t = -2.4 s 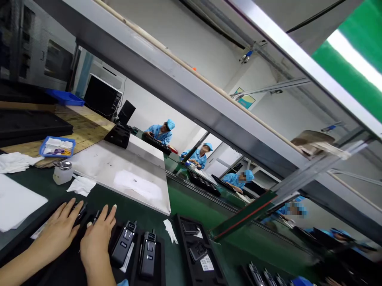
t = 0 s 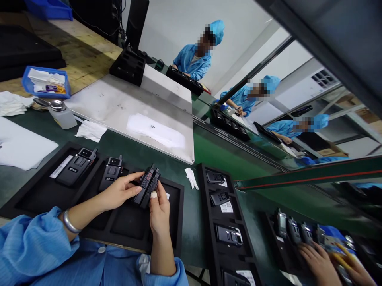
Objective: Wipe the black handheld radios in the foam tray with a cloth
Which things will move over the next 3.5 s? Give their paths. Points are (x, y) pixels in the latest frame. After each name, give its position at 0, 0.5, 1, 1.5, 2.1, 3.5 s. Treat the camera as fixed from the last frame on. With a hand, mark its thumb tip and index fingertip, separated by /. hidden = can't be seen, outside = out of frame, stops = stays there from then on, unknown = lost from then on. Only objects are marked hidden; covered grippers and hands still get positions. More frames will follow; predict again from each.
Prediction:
black handheld radio: (144, 185) (143, 186) (140, 203) (136, 213) (125, 196) (135, 177)
black handheld radio: (151, 188) (151, 190) (149, 207) (146, 216) (157, 199) (174, 199)
left hand: (143, 188)/(146, 173) (142, 191)/(144, 172) (128, 210)/(142, 189) (128, 217)/(139, 198) (128, 183)/(132, 184) (138, 171)/(142, 161)
right hand: (154, 192)/(157, 178) (149, 194)/(156, 178) (139, 215)/(152, 191) (139, 220)/(149, 196) (163, 199)/(161, 189) (170, 201)/(178, 185)

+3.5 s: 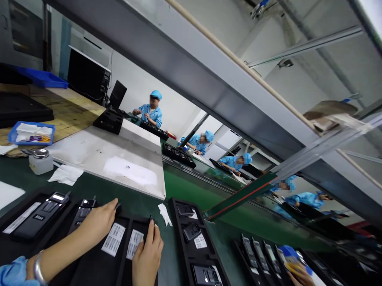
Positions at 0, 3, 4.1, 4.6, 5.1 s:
black handheld radio: (110, 218) (111, 229) stops
black handheld radio: (149, 237) (138, 236) stops
white wiping cloth: (66, 175) (66, 175) (74, 170) (97, 218) (95, 243)
left hand: (115, 210)/(119, 200) (49, 238)/(61, 233) (78, 164)/(77, 170) (96, 206)/(101, 200) (82, 247)/(98, 210)
right hand: (146, 241)/(152, 221) (141, 232)/(149, 227) (142, 232)/(147, 224) (133, 233)/(129, 229) (100, 240)/(104, 234)

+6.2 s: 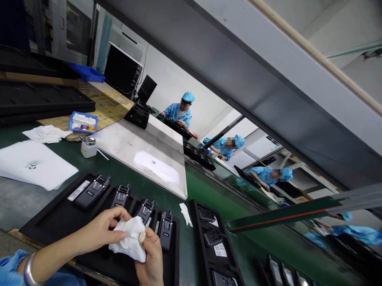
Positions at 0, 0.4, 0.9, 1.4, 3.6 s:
white wiping cloth: (129, 238) (124, 240) (131, 232) (129, 240) (105, 207)
left hand: (127, 235)/(128, 224) (127, 224)/(115, 220) (122, 238)/(123, 202) (114, 227)/(118, 197) (110, 203)/(105, 209)
right hand: (139, 233)/(134, 227) (137, 238)/(134, 231) (140, 230)/(141, 221) (145, 241)/(146, 244) (108, 208)/(111, 205)

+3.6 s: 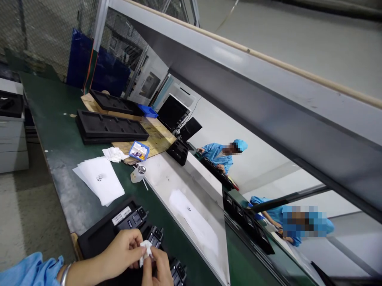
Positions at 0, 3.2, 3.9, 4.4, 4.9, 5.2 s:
black handheld radio: (132, 222) (143, 224) (120, 245) (121, 244) (124, 240) (125, 240)
white wiping cloth: (146, 251) (187, 276) (128, 241) (129, 239) (140, 234) (133, 235)
left hand: (151, 248)/(142, 251) (152, 228)/(153, 200) (119, 254)/(130, 217) (119, 253)/(131, 215) (120, 250)/(131, 213) (121, 248)/(132, 213)
right hand: (146, 252)/(148, 248) outside/(188, 271) (136, 251)/(121, 240) (140, 246)/(129, 238) (149, 239)/(138, 232) (143, 241)/(132, 234)

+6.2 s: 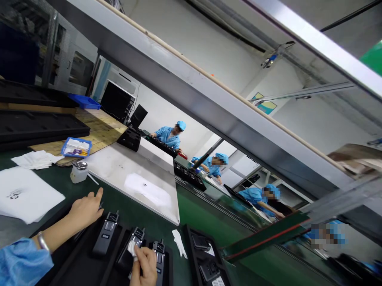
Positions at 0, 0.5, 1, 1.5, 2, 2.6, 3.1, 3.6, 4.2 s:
black handheld radio: (106, 234) (111, 231) (101, 259) (98, 262) (96, 262) (109, 233) (113, 230) stops
black handheld radio: (130, 249) (130, 249) (130, 249) (130, 249) (130, 249) (130, 249) (136, 252) (138, 267) (132, 283)
white wiping cloth: (133, 249) (139, 249) (112, 251) (109, 249) (103, 247) (147, 247) (159, 266) (169, 270) (153, 269)
left hand: (101, 204)/(101, 187) (119, 222)/(120, 199) (95, 269)/(106, 230) (90, 272)/(103, 231) (91, 268)/(104, 228) (112, 234)/(115, 206) (146, 240)/(145, 212) (135, 277)/(147, 237) outside/(138, 249)
right hand: (141, 258)/(136, 247) (144, 259)/(141, 248) (125, 256)/(112, 249) (121, 250)/(106, 249) (117, 247)/(102, 249) (156, 252)/(148, 243) (163, 277)/(161, 263) (172, 277)/(171, 266) (162, 273)/(149, 265)

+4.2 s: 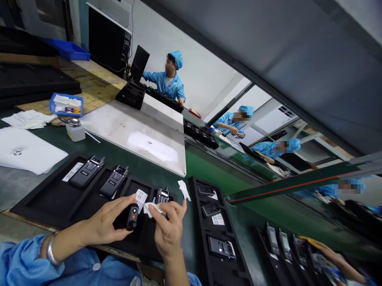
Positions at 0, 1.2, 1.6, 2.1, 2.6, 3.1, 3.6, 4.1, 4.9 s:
black handheld radio: (132, 218) (133, 217) (129, 216) (131, 212) (131, 212) (140, 193) stops
black handheld radio: (161, 204) (161, 204) (161, 204) (161, 204) (161, 204) (161, 204) (163, 206) (164, 220) (164, 226)
white wiping cloth: (150, 209) (138, 212) (153, 206) (148, 201) (149, 199) (173, 221) (176, 224) (189, 226) (183, 223)
left hand: (129, 221)/(134, 194) (125, 222)/(136, 198) (125, 220)/(133, 193) (127, 218)/(134, 192) (126, 218)/(134, 192) (149, 184)/(146, 163) (173, 200)/(173, 177) (161, 228)/(175, 199) (159, 232)/(173, 201)
right hand: (159, 212)/(146, 206) (146, 216)/(133, 213) (162, 208)/(150, 204) (153, 206)/(143, 201) (153, 206)/(143, 201) (178, 228)/(176, 219) (180, 229)/(178, 221) (193, 233)/(193, 224) (191, 231)/(180, 221)

